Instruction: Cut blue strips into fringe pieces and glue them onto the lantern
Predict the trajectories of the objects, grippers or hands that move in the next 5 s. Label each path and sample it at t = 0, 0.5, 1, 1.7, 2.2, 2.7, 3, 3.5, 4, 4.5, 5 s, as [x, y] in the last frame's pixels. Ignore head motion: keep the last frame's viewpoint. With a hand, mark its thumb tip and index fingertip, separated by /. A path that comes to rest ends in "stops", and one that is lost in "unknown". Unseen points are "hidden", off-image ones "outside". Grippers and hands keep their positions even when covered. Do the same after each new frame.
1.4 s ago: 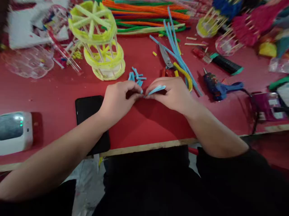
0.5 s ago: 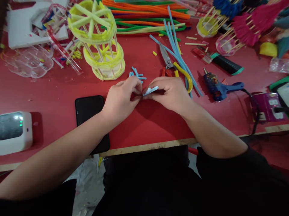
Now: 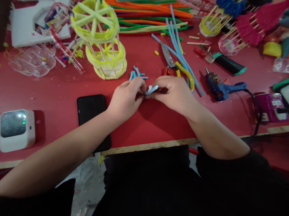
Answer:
short bundle of blue pipe cleaners: [151, 91] [152, 91] [157, 88] [164, 91] [158, 83] [152, 83] [152, 83] [151, 80] [151, 83] [151, 84] [152, 85]
left hand: [137, 96]/[143, 92] [138, 98]/[144, 93] [138, 96]/[143, 91] [147, 103]/[150, 95] [142, 95]/[146, 86] [140, 96]/[141, 87] [140, 96]/[142, 88] [143, 95]/[139, 89] [139, 97]/[137, 90] [139, 98]/[140, 92] [138, 98]/[139, 90]
right hand: [145, 97]/[147, 96] [146, 96]/[147, 98] [147, 94]/[148, 96] [150, 104]/[151, 102] [148, 95]/[146, 93] [148, 93]/[145, 90] [148, 93]/[148, 94] [152, 94]/[153, 96] [151, 93]/[151, 96] [149, 95]/[150, 97] [145, 97]/[146, 98]

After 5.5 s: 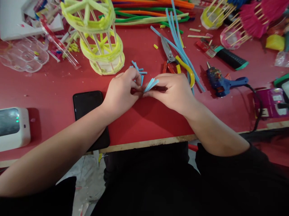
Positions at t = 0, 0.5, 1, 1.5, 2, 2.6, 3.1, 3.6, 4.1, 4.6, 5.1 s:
short bundle of blue pipe cleaners: [151, 85] [151, 87] [166, 72] [166, 73] [168, 68] [143, 50] [148, 52] [140, 47] [159, 62] [165, 67] [162, 72]
left hand: [135, 96]/[137, 87] [137, 96]/[137, 87] [154, 98]/[150, 89] [159, 105]/[149, 92] [147, 90]/[150, 89] [149, 79]/[149, 87] [158, 81]/[154, 90] [150, 75]/[147, 82] [162, 94]/[155, 101] [163, 98]/[155, 98] [165, 102]/[156, 101]
right hand: [142, 94]/[144, 93] [143, 95]/[142, 96] [155, 87]/[151, 86] [151, 95]/[153, 90] [145, 80]/[151, 81] [143, 89]/[147, 70] [148, 85]/[142, 88] [167, 69]/[168, 67] [145, 95]/[150, 91] [145, 91]/[156, 92] [145, 93]/[152, 93]

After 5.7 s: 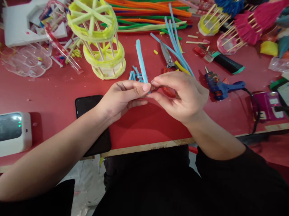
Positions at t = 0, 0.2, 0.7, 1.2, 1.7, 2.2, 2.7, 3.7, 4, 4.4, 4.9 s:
short bundle of blue pipe cleaners: [142, 64] [144, 63] [138, 59] [139, 62] [147, 79] [152, 89] [153, 86] [154, 96] stops
scissors with red and yellow handles: [171, 64] [171, 64] [171, 64] [171, 64] [193, 94] [190, 113] [191, 112] [187, 119] [188, 118] [176, 65] [166, 67]
small cut blue pipe cleaner pieces: hidden hidden hidden hidden hidden hidden hidden hidden [149, 102] [140, 75] [140, 77]
left hand: [152, 85]/[148, 90] [155, 86]/[149, 92] [152, 81]/[141, 90] [151, 84]/[140, 91] [152, 98]/[143, 104] [151, 106]/[142, 112] [152, 105]/[143, 107] [150, 109]/[148, 112] [152, 110]/[147, 112] [153, 84]/[139, 88] [154, 85]/[138, 89]
right hand: [151, 91]/[145, 87] [152, 91]/[145, 87] [160, 80]/[161, 77] [171, 86]/[175, 74] [187, 117]/[198, 114] [181, 132]/[202, 131] [183, 129]/[205, 130] [177, 131]/[205, 137] [179, 132]/[205, 136] [173, 88]/[187, 91] [162, 91]/[157, 92]

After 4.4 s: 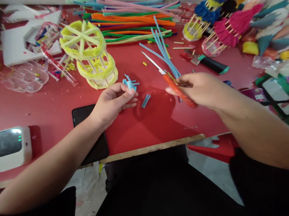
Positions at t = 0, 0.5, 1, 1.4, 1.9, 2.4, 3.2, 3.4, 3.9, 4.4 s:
short bundle of blue pipe cleaners: [146, 101] [146, 101] [138, 103] [146, 91] [141, 100] [140, 105] [146, 106] [144, 108] [142, 106] [142, 107]
scissors with red and yellow handles: [164, 73] [155, 75] stops
small cut blue pipe cleaner pieces: [130, 86] [130, 88] [134, 90] [137, 94] hidden hidden hidden hidden hidden hidden
left hand: [142, 93]/[131, 97] [143, 94]/[130, 97] [143, 97]/[134, 100] [147, 101]/[136, 102] [134, 103]/[137, 107] [131, 106]/[134, 109] [139, 110]/[140, 99] [138, 111]/[139, 100] [136, 108]/[135, 99] [134, 106]/[140, 93]
right hand: [164, 93]/[177, 95] [154, 96]/[149, 97] [144, 99]/[141, 104] [138, 97]/[142, 90] [136, 103]/[139, 104] [139, 103]/[134, 107] [140, 107]/[140, 109] [139, 109]/[139, 111] [141, 104]/[137, 108] [140, 105]/[136, 110]

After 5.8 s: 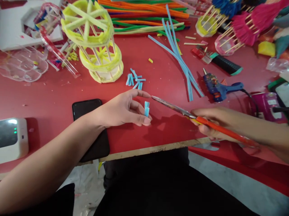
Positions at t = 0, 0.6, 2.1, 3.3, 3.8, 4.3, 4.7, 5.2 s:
scissors with red and yellow handles: [193, 118] [187, 126] [190, 90] [159, 67] stops
small cut blue pipe cleaner pieces: hidden hidden [147, 106] [124, 72] [122, 72] [132, 76] [143, 90] [147, 87]
left hand: [151, 123]/[152, 100] [150, 132]/[163, 118] [152, 119]/[156, 98] [131, 76]/[131, 73] [131, 75]/[130, 74] [138, 81]/[130, 84] [143, 92]/[142, 96] [146, 105]/[150, 105]
right hand: [188, 130]/[202, 129] [185, 139]/[192, 139] [179, 103]/[201, 108] [143, 106]/[139, 111] [130, 19]/[128, 25] outside [177, 68]/[186, 68] [178, 65]/[180, 66]

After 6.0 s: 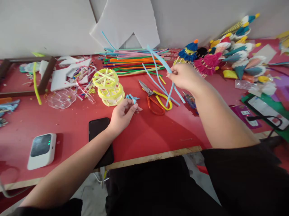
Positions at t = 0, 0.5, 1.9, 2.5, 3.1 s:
small cut blue pipe cleaner pieces: [135, 102] [141, 108] [137, 108] stops
bunch of long blue pipe cleaners: [169, 71] [174, 78] [167, 85] [166, 86] [165, 89]
left hand: [139, 105]/[134, 108] [143, 113]/[141, 114] [142, 113]/[137, 115] [142, 111]/[135, 114] [145, 112]/[137, 115]
right hand: [167, 77]/[169, 79] [146, 103]/[149, 103] [155, 92]/[154, 99] [173, 78]/[169, 86] [144, 104]/[144, 108]

